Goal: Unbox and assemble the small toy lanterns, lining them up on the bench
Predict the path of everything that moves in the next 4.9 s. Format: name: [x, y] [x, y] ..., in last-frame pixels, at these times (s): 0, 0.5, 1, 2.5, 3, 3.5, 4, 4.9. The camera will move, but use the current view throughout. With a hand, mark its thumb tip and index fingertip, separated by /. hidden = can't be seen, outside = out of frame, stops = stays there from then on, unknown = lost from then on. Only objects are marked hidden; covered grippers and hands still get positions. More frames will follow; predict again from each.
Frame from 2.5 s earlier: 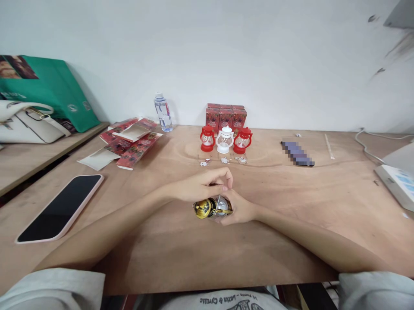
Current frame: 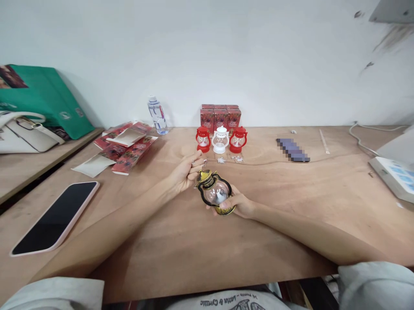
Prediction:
black and gold toy lantern: [216, 192] [217, 183] [223, 177] [225, 176] stops
thin gold lantern handle: hidden [195, 172] [178, 156] [182, 159] stops
small white battery cover: hidden hidden hidden [225, 183] [220, 180] [216, 179] [220, 176] [221, 177]
right hand: [219, 209]/[208, 192] [213, 199]/[210, 190] [217, 186]/[218, 178] [231, 168]/[223, 168] [229, 167]/[221, 168] [228, 168]/[220, 170] [231, 166]/[225, 166] [230, 166]/[224, 166]

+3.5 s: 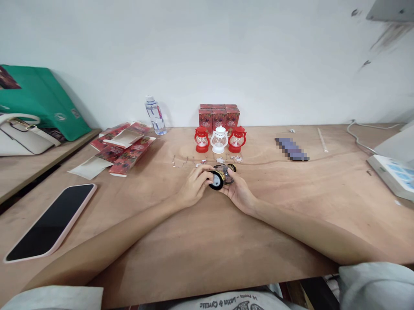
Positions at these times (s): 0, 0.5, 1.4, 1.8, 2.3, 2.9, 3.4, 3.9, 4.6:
left hand: [210, 181]/[212, 182] [179, 154]/[178, 155] unknown

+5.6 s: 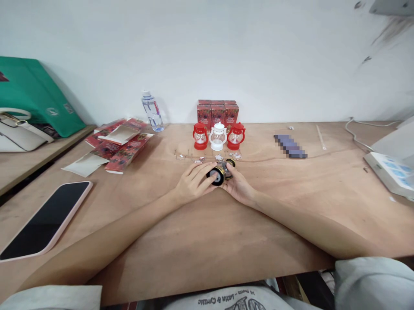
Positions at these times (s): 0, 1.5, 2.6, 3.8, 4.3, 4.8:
left hand: [216, 184]/[217, 177] [214, 178]/[213, 167] [216, 181]/[217, 177] stops

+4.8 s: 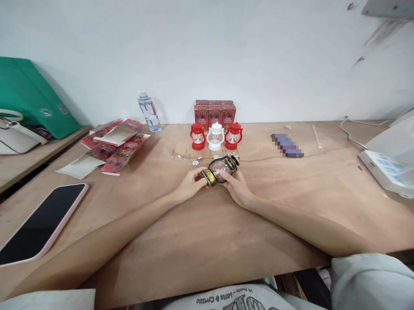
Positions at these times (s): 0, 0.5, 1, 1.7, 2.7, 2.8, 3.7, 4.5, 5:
small white battery cover: hidden hidden hidden hidden [203, 175] [202, 175] [178, 156] stops
left hand: [210, 181]/[213, 177] [211, 180]/[214, 176] [210, 180]/[213, 176] [211, 180]/[214, 175] [211, 178]/[212, 173] [211, 178]/[211, 171] [179, 151]/[174, 148] [211, 181]/[213, 179] [207, 175]/[206, 178]
right hand: [221, 171]/[219, 165] [220, 171]/[219, 166] [220, 171]/[219, 165] [219, 172]/[220, 165] [222, 169]/[220, 165] [223, 168]/[222, 164] [222, 169]/[220, 166] [227, 162]/[220, 165] [225, 168]/[228, 160]

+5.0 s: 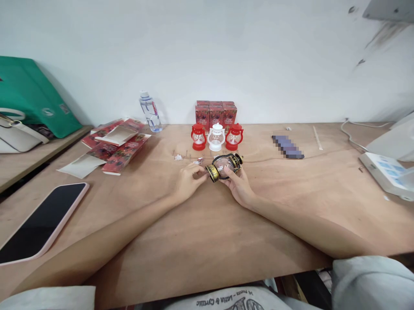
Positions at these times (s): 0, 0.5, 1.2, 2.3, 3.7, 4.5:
black and gold toy lantern: [224, 167] [223, 170] [225, 169] [218, 177] [209, 178] [209, 177]
left hand: [208, 175]/[206, 178] [211, 176]/[207, 177] [209, 172]/[208, 176] [219, 190]/[218, 166] [219, 189]/[215, 168] [218, 187]/[213, 167]
right hand: [225, 168]/[228, 161] [218, 178]/[224, 163] [219, 178]/[222, 163] [222, 164]/[212, 169] [218, 189]/[211, 180] [217, 188]/[213, 179]

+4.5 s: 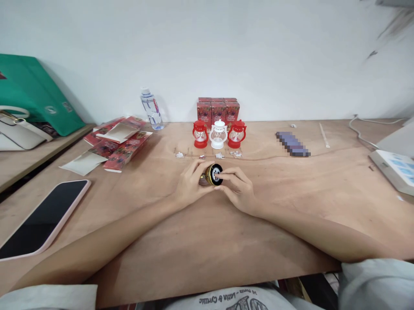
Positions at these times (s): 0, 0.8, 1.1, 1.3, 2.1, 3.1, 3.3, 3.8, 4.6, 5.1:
black and gold toy lantern: [211, 175] [210, 180] [210, 176] [207, 173] [201, 166] [202, 168] [203, 167] [203, 166] [177, 128] [183, 133]
silver button battery: hidden hidden hidden [226, 179] [234, 214] [234, 214] [234, 214] [228, 219] [236, 216] [237, 217]
silver button battery: hidden hidden hidden hidden [207, 288] [216, 261] [215, 255] hidden hidden hidden
left hand: [220, 185]/[215, 164] [217, 186]/[217, 170] [215, 182]/[214, 166] [213, 178]/[214, 163] [207, 172]/[215, 162] [206, 174]/[215, 161] [207, 174]/[215, 162] [207, 174]/[215, 161] [179, 136]/[184, 132] [185, 140]/[188, 136]
right hand: [219, 186]/[215, 177] [220, 182]/[219, 184] [229, 173]/[230, 174] [226, 172]/[229, 174] [226, 181]/[224, 181] [210, 282]/[212, 265] [214, 268]/[216, 256] [229, 223]/[229, 223] [238, 216]/[234, 217] [238, 217]/[238, 219]

